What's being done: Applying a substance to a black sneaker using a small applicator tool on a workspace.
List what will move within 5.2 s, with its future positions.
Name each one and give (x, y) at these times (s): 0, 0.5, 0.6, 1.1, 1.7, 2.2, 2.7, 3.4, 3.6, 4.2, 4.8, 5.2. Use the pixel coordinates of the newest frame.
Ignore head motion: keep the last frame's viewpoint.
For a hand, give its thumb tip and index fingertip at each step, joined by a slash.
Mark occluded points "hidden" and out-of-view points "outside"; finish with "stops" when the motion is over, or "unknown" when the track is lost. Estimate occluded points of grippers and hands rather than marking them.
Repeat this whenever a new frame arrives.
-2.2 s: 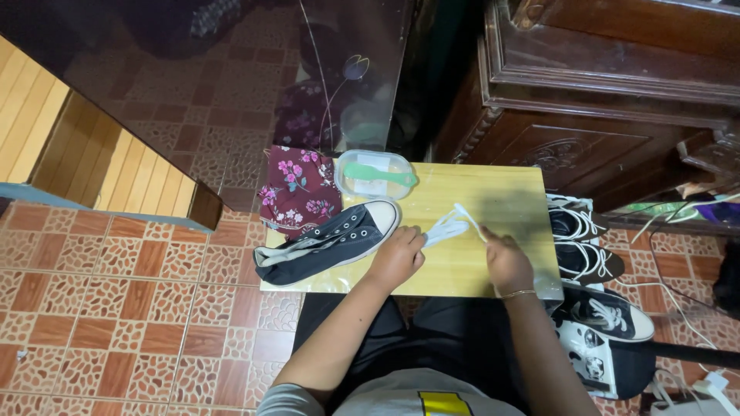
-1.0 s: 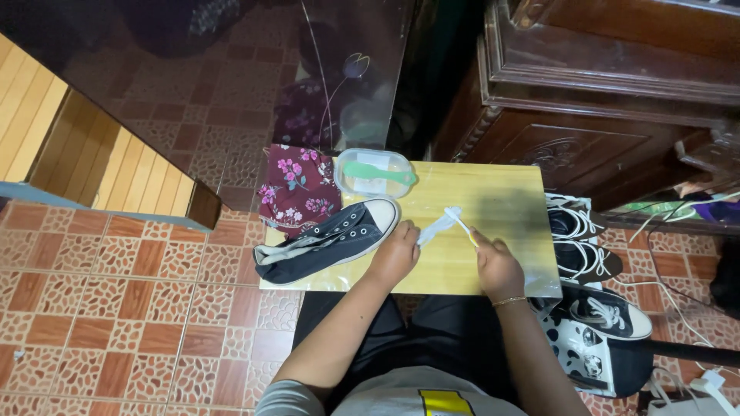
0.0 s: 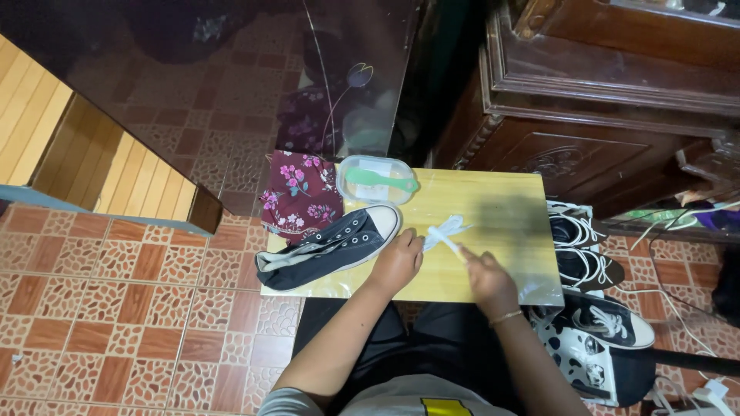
yellow and white toothbrush: (453, 246) (476, 234) (458, 242) (462, 245) (456, 243) (454, 250) (452, 252) (450, 253) (457, 233) (414, 192) (426, 213) (461, 236)
right hand: (471, 270)/(460, 248) (489, 255)/(483, 236) (476, 267)/(465, 243) (477, 265)/(468, 245) (472, 266)/(463, 246) (468, 270)/(461, 255) (465, 269)/(458, 252) (464, 272)/(457, 255) (471, 252)/(465, 233) (433, 201)/(428, 192) (441, 229)/(432, 215) (466, 262)/(465, 246)

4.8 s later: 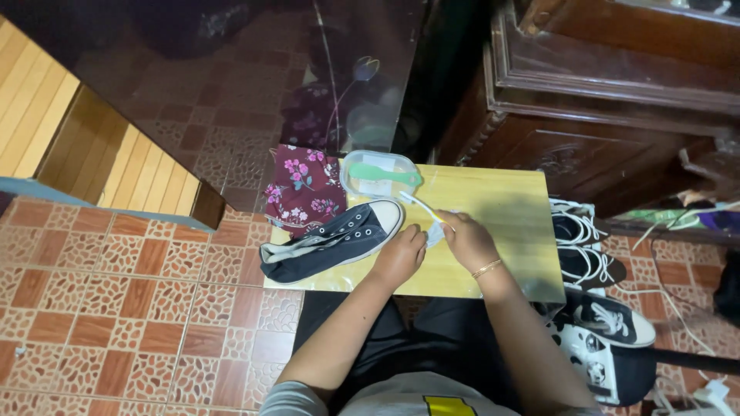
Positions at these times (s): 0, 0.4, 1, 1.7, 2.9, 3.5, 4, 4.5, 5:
yellow and white toothbrush: (429, 210) (464, 234) (450, 261) (459, 262) (458, 245) (473, 244) (462, 251) (472, 248) (490, 245)
bundled white shoelace: (435, 233) (438, 231) (444, 229) (445, 229) (448, 231) (444, 236) (448, 235) (447, 236) (451, 232)
right hand: (444, 226)/(435, 213) (469, 260)/(467, 244) (462, 283)/(459, 265) (471, 284)/(471, 265) (469, 265)/(467, 249) (480, 262)/(478, 250) (472, 270)/(472, 254) (481, 266)/(481, 251) (497, 266)/(497, 250)

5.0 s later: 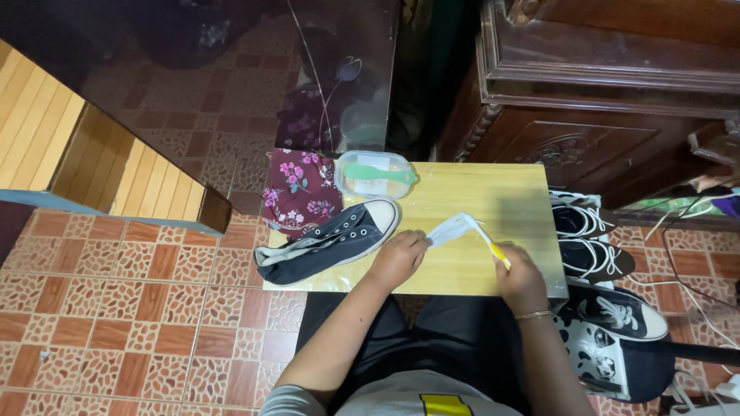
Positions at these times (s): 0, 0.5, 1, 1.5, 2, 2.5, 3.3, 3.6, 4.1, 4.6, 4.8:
yellow and white toothbrush: (489, 242) (461, 243) (474, 228) (447, 245) (466, 229) (453, 240) (455, 246) (451, 247) (492, 220) stops
bundled white shoelace: (447, 230) (439, 224) (436, 223) (438, 221) (437, 225) (440, 226) (439, 225) (441, 224) (441, 225) (458, 216) (466, 192)
left hand: (425, 250)/(427, 244) (420, 244)/(419, 238) (422, 242)/(423, 242) (421, 243)/(425, 241) (421, 242)/(424, 242) (423, 243)/(426, 243) (425, 244)/(421, 243) (425, 245)/(421, 245) (432, 247)/(424, 235) (455, 224)/(455, 213) (471, 205)/(471, 192)
right hand: (496, 263)/(496, 247) (469, 260)/(470, 246) (484, 248)/(485, 232) (461, 263)/(458, 246) (476, 246)/(475, 233) (466, 260)/(464, 244) (467, 264)/(464, 247) (461, 265)/(460, 249) (497, 240)/(501, 226) stops

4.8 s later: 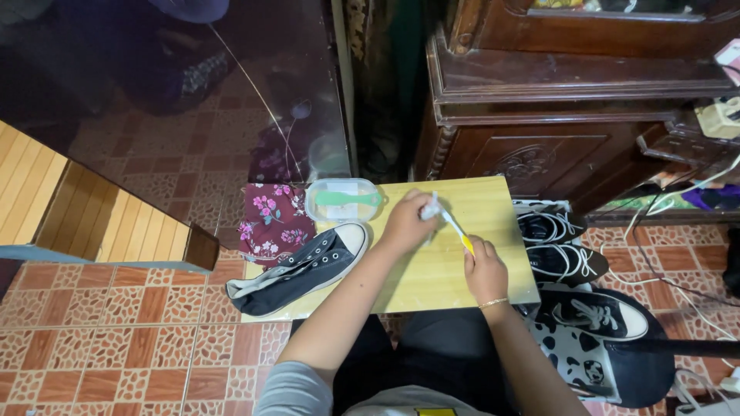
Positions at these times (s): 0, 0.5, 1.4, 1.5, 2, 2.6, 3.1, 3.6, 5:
yellow and white toothbrush: (461, 235) (453, 239) (421, 265) (438, 254) (445, 248) (451, 253) (434, 265) (444, 260) (433, 259)
bundled white shoelace: (430, 209) (412, 246) stops
left hand: (436, 221)/(435, 209) (404, 272)/(403, 257) (399, 269)/(399, 266) stops
right hand: (466, 253)/(469, 239) (462, 258)/(459, 237) (437, 281)/(423, 260) (447, 269)/(436, 249) (457, 263)/(445, 243) (470, 275)/(454, 250) (450, 283)/(436, 262) (456, 278)/(450, 262) (447, 275)/(434, 253)

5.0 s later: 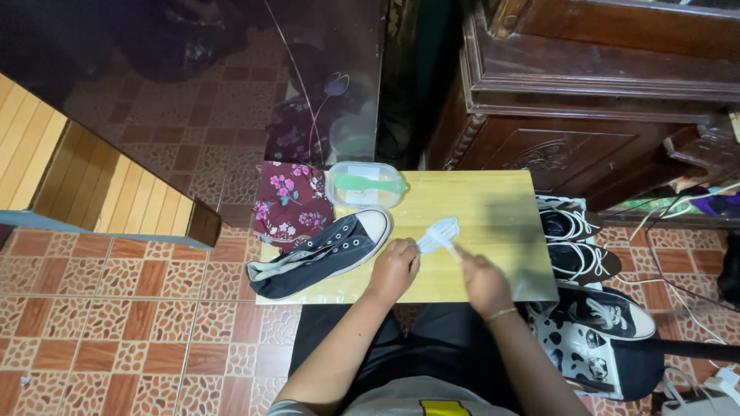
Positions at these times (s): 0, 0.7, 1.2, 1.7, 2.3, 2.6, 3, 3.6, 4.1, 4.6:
yellow and white toothbrush: (452, 250) (467, 248) (445, 252) (457, 238) (458, 239) (447, 249) (454, 237) (444, 255) (482, 233) (489, 234)
bundled white shoelace: (436, 236) (427, 233) (429, 231) (429, 234) (429, 235) (429, 234) (430, 236) (433, 236) (433, 237) (452, 221)
left hand: (419, 256)/(416, 254) (412, 251)/(410, 227) (419, 257)/(419, 248) (414, 254)/(416, 250) (415, 254)/(415, 252) (414, 254)/(414, 252) (415, 256)/(415, 252) (416, 255)/(414, 254) (417, 253)/(415, 252) (449, 236)/(452, 224)
right hand: (466, 266)/(454, 243) (475, 269)/(465, 246) (456, 269)/(446, 252) (470, 255)/(460, 232) (470, 254)/(460, 233) (457, 262)/(447, 244) (466, 254)/(456, 234) (454, 270)/(444, 252) (492, 252)/(486, 229) (496, 254)/(492, 230)

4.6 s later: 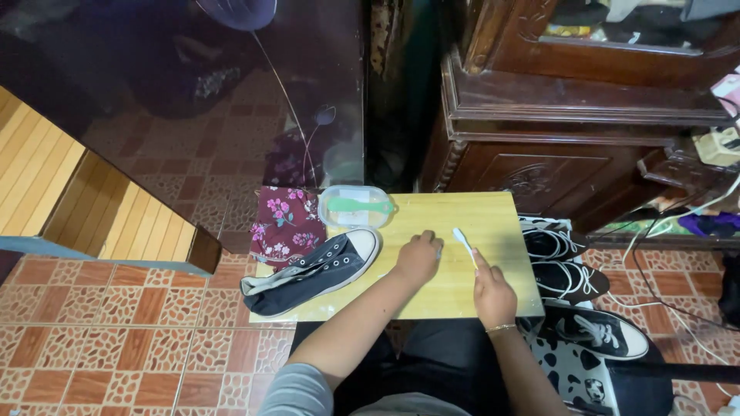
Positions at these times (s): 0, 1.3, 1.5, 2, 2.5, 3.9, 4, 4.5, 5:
yellow and white toothbrush: (472, 252) (427, 276) (450, 263) (431, 268) (442, 266) (442, 280) (459, 267) (475, 252) (473, 252)
bundled white shoelace: (437, 242) (419, 253) (418, 258) (420, 256) (421, 260) (419, 261) (419, 261) (421, 258) (414, 249)
left hand: (434, 256)/(438, 244) (403, 279)/(405, 277) (402, 280)/(403, 279) (404, 281)/(403, 279) (402, 280)/(402, 278) (402, 280)/(401, 279) (402, 280)/(400, 279) (403, 280)/(402, 277) (401, 271)/(401, 254)
right hand: (480, 272)/(474, 248) (446, 293)/(430, 272) (467, 283)/(446, 264) (446, 284)/(435, 265) (449, 281)/(447, 273) (449, 294)/(445, 284) (471, 285)/(462, 264) (483, 270)/(477, 250) (482, 270)/(476, 249)

